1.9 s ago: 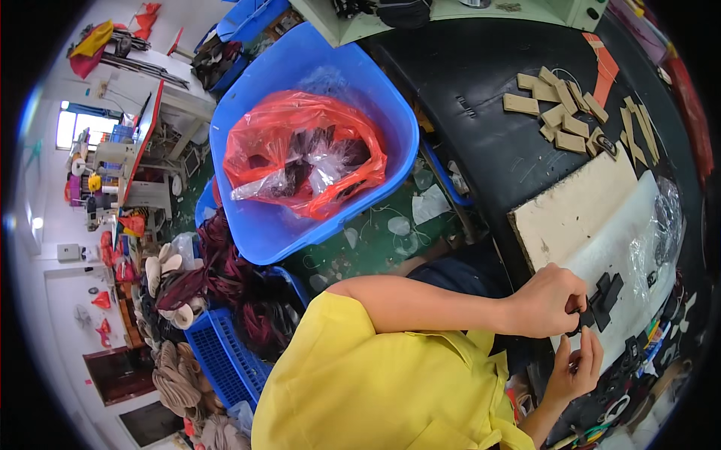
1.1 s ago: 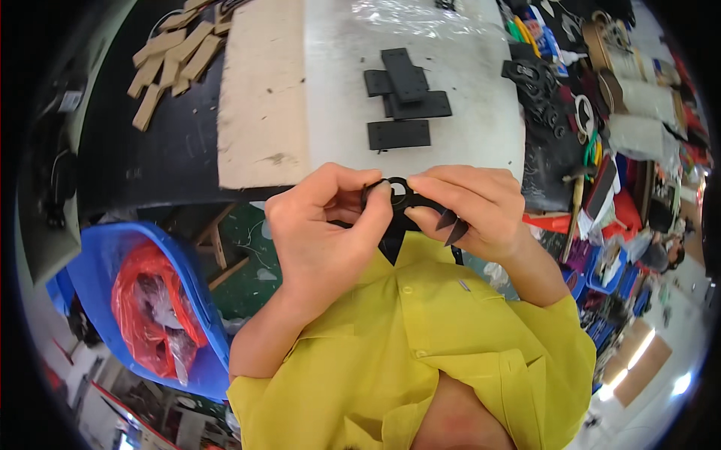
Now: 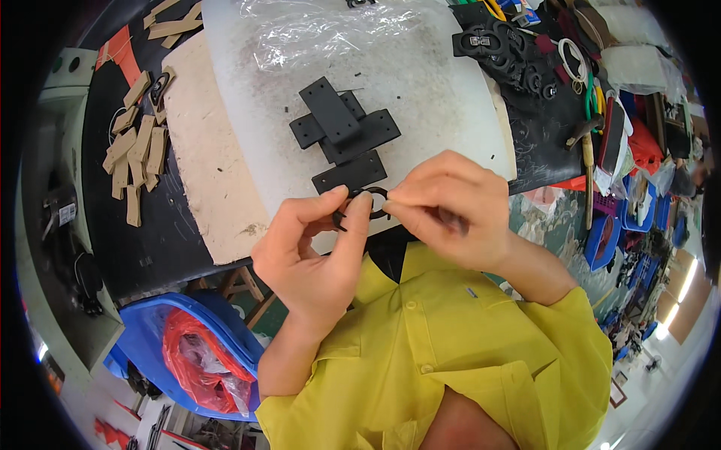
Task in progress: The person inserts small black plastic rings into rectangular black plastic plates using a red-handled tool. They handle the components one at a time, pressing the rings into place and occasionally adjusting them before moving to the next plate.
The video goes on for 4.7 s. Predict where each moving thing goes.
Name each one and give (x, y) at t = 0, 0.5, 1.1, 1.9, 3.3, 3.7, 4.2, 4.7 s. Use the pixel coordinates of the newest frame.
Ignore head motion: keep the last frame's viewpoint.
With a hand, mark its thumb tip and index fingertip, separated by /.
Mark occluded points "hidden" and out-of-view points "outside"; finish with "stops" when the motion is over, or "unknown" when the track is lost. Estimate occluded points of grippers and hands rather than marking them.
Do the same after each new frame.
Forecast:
red-handled snips: (453, 220) (407, 282) (448, 231) (443, 179) (450, 233) (453, 172) (448, 207) (456, 193)
black plastic ring ornament: (363, 206) (367, 232) (363, 234) (366, 199) (364, 176) (359, 175) (367, 190) hidden
black rectangular plate: (349, 173) (349, 173) (345, 176) (357, 185) (364, 176) (362, 194) (369, 209) (374, 210)
left hand: (360, 204)/(341, 196) (370, 233)/(352, 211) (311, 190)/(305, 184) (339, 219)/(334, 184) (333, 196)/(322, 150) (331, 219)/(328, 183) (338, 215)/(346, 196) (391, 220)/(362, 187)
right hand: (398, 210)/(399, 194) (399, 246)/(386, 231) (394, 240)/(379, 227) (379, 204)/(379, 185) (383, 202)/(383, 175) (391, 195)/(389, 161) (394, 195)/(391, 177) (399, 187)/(395, 187)

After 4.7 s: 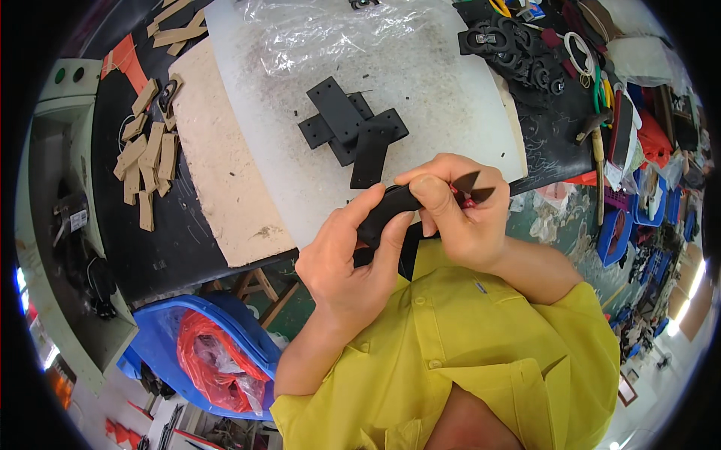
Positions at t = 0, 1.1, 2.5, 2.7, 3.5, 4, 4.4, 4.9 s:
red-handled snips: (467, 193) (439, 181) (434, 188) (411, 158) (424, 207) (442, 172) (428, 194) (481, 145)
black rectangular plate: (386, 211) (357, 229) (354, 179) (344, 171) (353, 203) (367, 170) (387, 167) (393, 166)
left hand: (403, 220)/(374, 189) (350, 215)/(345, 214) (339, 190)/(330, 187) (334, 183)/(316, 180) (326, 196)/(333, 192) (334, 187)/(338, 169) (340, 184)/(360, 157) (349, 196)/(352, 168)
right hand: (410, 188)/(407, 188) (428, 204)/(416, 162) (400, 217)/(398, 199) (375, 185)/(370, 173) (427, 218)/(420, 190) (436, 186)/(434, 164) (408, 212)/(412, 185) (441, 170)/(430, 177)

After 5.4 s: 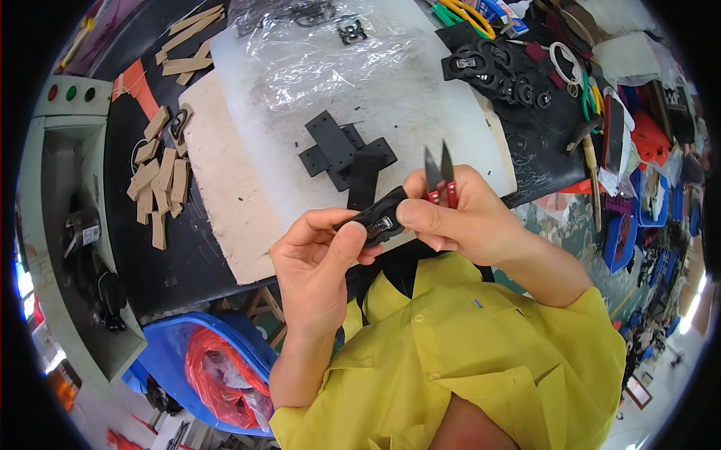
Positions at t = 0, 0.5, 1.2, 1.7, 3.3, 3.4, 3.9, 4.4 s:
red-handled snips: (440, 182) (522, 90) (524, 103) (461, 136) (417, 274) (412, 277) (496, 195) (473, 215)
black plastic ring ornament: (381, 224) (478, 107) (468, 54) stops
black rectangular plate: (375, 219) (476, 107) (464, 57) stops
black plastic ring ornament: (350, 30) (350, 30) (350, 21) (372, 146) (370, 231) (370, 231) (437, 198) (405, 238)
black rectangular plate: (363, 181) (363, 181) (363, 181) (363, 181) (363, 181) (363, 181) (364, 194) (406, 212)
left hand: (351, 227)/(353, 214) (315, 183)/(315, 164) (351, 23)/(347, 14) (378, 139)/(364, 123) (365, 230)/(353, 226) (370, 232)/(358, 226) (359, 209)/(344, 193) (369, 237)/(378, 208)
right hand: (404, 205)/(414, 221) (500, 98)/(500, 114) (488, 88)/(505, 56) (411, 150)/(409, 121) (417, 245)/(402, 227) (418, 246)/(402, 229) (447, 210)/(445, 196) (427, 233)/(422, 223)

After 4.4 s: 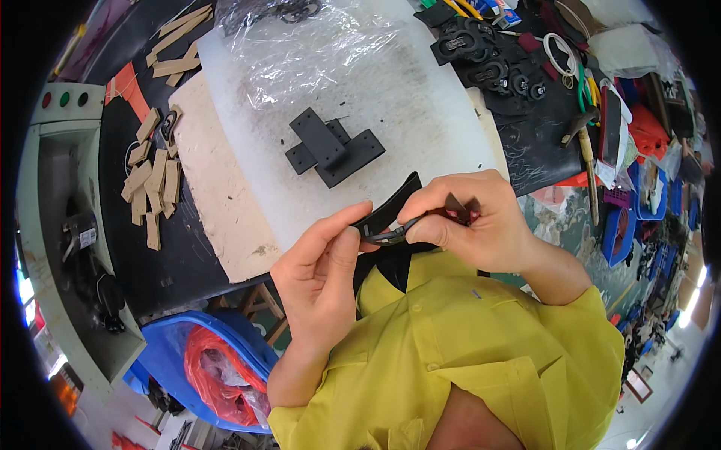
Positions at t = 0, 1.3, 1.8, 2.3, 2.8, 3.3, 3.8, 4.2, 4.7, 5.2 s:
red-handled snips: (460, 210) (448, 212) (442, 249) (443, 217) (446, 203) (458, 202) (440, 181) (434, 194) (419, 211) (391, 222)
black plastic ring ornament: (391, 235) (393, 229) (386, 216) (378, 205) hidden hidden hidden hidden hidden hidden
black rectangular plate: (389, 208) (392, 222) (377, 202) (380, 219) (383, 221) (389, 223) (384, 231) (386, 238) (360, 244) (341, 220)
left hand: (353, 234)/(362, 205) (388, 248)/(371, 206) (357, 225)/(351, 186) (356, 230)/(358, 204) (388, 234)/(366, 201) (402, 230)/(374, 204) (381, 230)/(375, 215) (384, 229)/(375, 215) (364, 233)/(358, 220) (341, 213)/(329, 204)
right hand: (412, 229)/(406, 219) (401, 250)/(416, 230) (400, 234)/(402, 204) (403, 217)/(395, 195) (401, 199)/(397, 191) (405, 193)/(410, 197) (397, 203)/(399, 208) (395, 202)/(402, 203) (422, 221)/(407, 206) (404, 228)/(393, 210)

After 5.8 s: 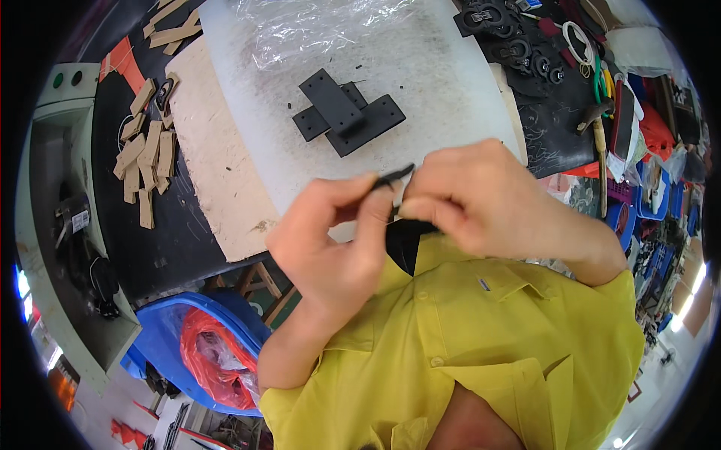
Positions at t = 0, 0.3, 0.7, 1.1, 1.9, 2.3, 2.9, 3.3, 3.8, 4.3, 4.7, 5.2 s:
red-handled snips: (406, 211) (461, 138) (462, 191) (447, 199) (467, 160) (442, 196) (461, 171) (471, 140) (539, 71) outside outside outside
black plastic ring ornament: hidden hidden hidden hidden hidden hidden (373, 154) (411, 193) (467, 97) hidden hidden hidden
black rectangular plate: (389, 180) (353, 154) (395, 234) (371, 229) (390, 174) (383, 170) (378, 164) (402, 191) (456, 93) hidden hidden hidden
clear plastic bag: (324, 29) (324, 29) (324, 29) (324, 29) (324, 29) (324, 29) (324, 29) (324, 29) (324, 29) outside outside outside
left hand: (376, 185)/(363, 182) (350, 180)/(339, 172) (388, 225)/(386, 202) (369, 216)/(369, 196) (365, 188)/(362, 150) (360, 197)/(356, 165) (343, 200)/(339, 170) (361, 191)/(367, 177) (362, 87)/(355, 68) outside (311, 40)/(308, 34) outside
right hand: (421, 208)/(424, 201) (400, 153)/(400, 160) (424, 204)/(426, 196) (445, 209)/(426, 186) (408, 175)/(405, 153) (422, 203)/(416, 184) (427, 187)/(419, 182) (432, 152)/(415, 153) (500, 79)/(491, 71) outside outside outside

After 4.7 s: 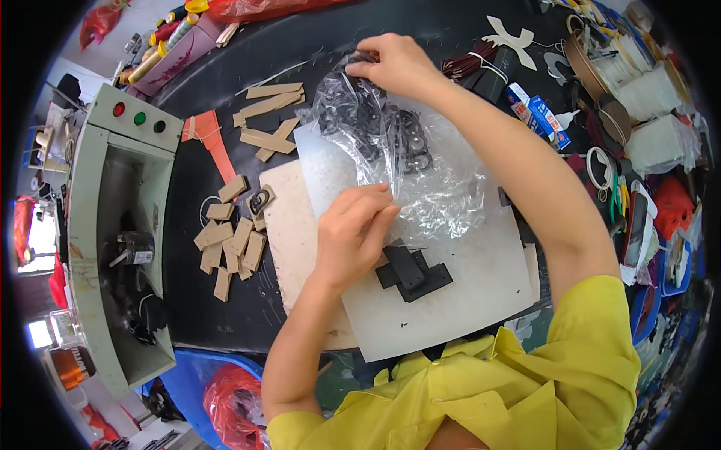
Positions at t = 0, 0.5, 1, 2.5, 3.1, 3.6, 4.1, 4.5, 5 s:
red-handled snips: (365, 56) (445, 62) (474, 58) (425, 167) (460, 289) (386, 179) (441, 118) (481, 263) (470, 321)
clear plastic bag: (394, 152) (406, 163) (373, 106) (226, 228) (185, 395) (356, 412) (348, 390) (348, 390) hidden
bunch of black plastic rings: (366, 121) (388, 144) (413, 165) (384, 160) stops
black plastic ring ornament: hidden hidden hidden hidden (398, 147) (398, 147) (418, 126) (419, 265) (425, 312)
left hand: (389, 212)/(387, 208) (325, 119)/(322, 114) (306, 82)/(260, 36) (143, 232)/(154, 207) (160, 384)/(154, 371) (352, 425)/(341, 410) (353, 261)/(356, 248) (389, 250)/(387, 230) (414, 295)/(404, 286)
right hand: (349, 70)/(357, 58) (412, 71)/(411, 78) outside (378, 142)/(376, 141) (404, 311)/(407, 318) (367, 184)/(359, 172) (438, 127)/(434, 118) (440, 261)/(441, 239) (450, 304)/(447, 294)

